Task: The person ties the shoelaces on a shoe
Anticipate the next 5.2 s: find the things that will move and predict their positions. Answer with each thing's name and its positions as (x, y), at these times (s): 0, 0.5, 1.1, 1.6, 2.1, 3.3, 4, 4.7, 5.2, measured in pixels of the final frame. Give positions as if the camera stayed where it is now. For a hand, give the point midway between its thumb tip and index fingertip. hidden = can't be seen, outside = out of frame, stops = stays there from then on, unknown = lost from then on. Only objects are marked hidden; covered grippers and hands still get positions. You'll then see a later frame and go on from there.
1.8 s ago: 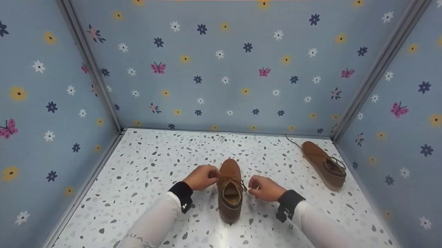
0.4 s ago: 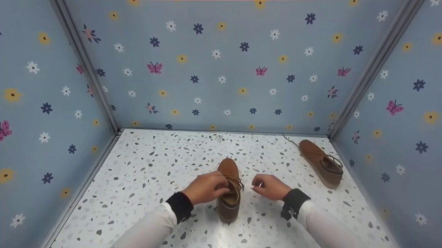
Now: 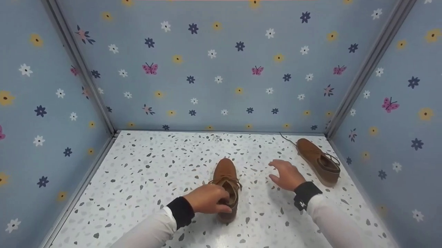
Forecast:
brown suede shoe: (226, 189) (226, 189) (225, 186) (218, 171) (205, 155) (193, 151) (193, 149) (192, 153) (192, 153)
brown suede shoe: (319, 162) (319, 162) (318, 160) (317, 159) (318, 159) (292, 159) (265, 164) (242, 172) (241, 175)
brown shoelace: (329, 158) (329, 158) (329, 158) (329, 157) (330, 157) (297, 153) (276, 157) (252, 166) (252, 169)
left hand: (223, 205) (223, 208) (220, 201) (214, 185) (202, 168) (190, 157) (204, 155) (228, 157) (219, 158)
right hand: (264, 167) (291, 161) (310, 163) (317, 163) (318, 165) (286, 161) (262, 169) (241, 180) (240, 183)

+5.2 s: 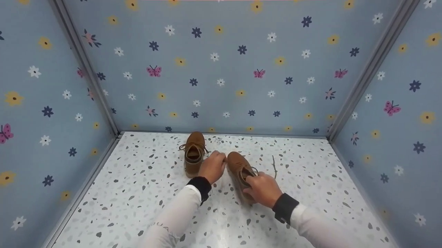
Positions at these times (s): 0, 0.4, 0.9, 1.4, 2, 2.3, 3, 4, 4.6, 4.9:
brown suede shoe: (242, 176) (241, 183) (238, 192) (237, 196) stops
brown shoelace: (253, 170) (254, 177) (247, 184) (245, 188) (241, 185) (243, 186) (242, 187) (244, 186) (246, 183) (250, 180)
left hand: (221, 159) (221, 160) (224, 171) (222, 180) (220, 177) (219, 174) (220, 170) (224, 163) (233, 165) (235, 169)
right hand: (241, 185) (238, 194) (232, 209) (229, 215) (244, 182) (261, 176) (263, 185) (268, 177) (267, 176) (265, 171)

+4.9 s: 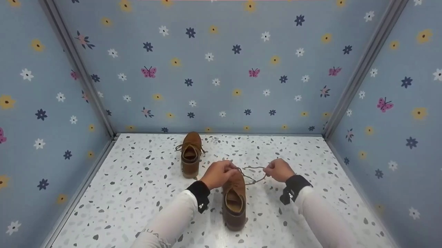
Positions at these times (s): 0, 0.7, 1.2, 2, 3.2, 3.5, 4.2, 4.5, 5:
right hand: (261, 169) (251, 153) (242, 146) (250, 163) (250, 192) (252, 189) (254, 175) (248, 171) (240, 171)

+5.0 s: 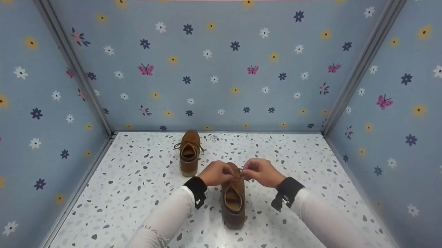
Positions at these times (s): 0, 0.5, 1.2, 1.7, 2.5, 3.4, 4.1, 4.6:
brown shoelace: (240, 176) (234, 179) (232, 182) (235, 182) stops
right hand: (238, 169) (231, 178) (231, 186) (237, 184) (236, 191) (231, 190) (231, 185) (235, 185)

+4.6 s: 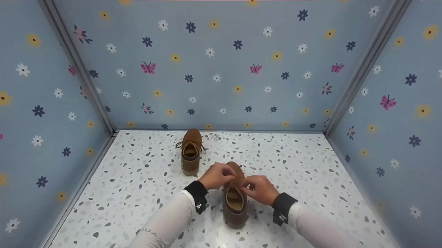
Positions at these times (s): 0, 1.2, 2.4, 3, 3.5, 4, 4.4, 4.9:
brown shoelace: (236, 183) (235, 181) (240, 179) (241, 175) (239, 173) (239, 175) (238, 176) (236, 178)
left hand: (230, 175) (224, 178) (224, 178) (223, 179) (227, 171) (228, 167) (227, 161) (221, 152)
right hand: (237, 185) (234, 179) (246, 177) (254, 162) (252, 153) (250, 151) (244, 154) (246, 153)

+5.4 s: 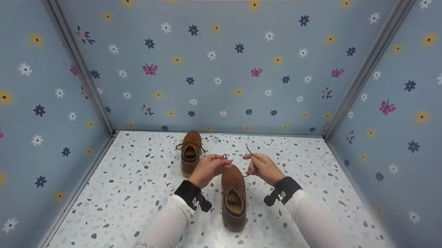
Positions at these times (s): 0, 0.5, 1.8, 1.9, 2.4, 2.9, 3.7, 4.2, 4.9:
brown shoelace: (235, 180) (234, 181) (234, 186) stops
left hand: (221, 157) (218, 154) (207, 167) (207, 168) (204, 170) (206, 168) (210, 173) (211, 183) (216, 177)
right hand: (242, 155) (247, 156) (249, 161) (250, 161) (255, 163) (254, 165) (255, 171) (258, 176) (257, 165)

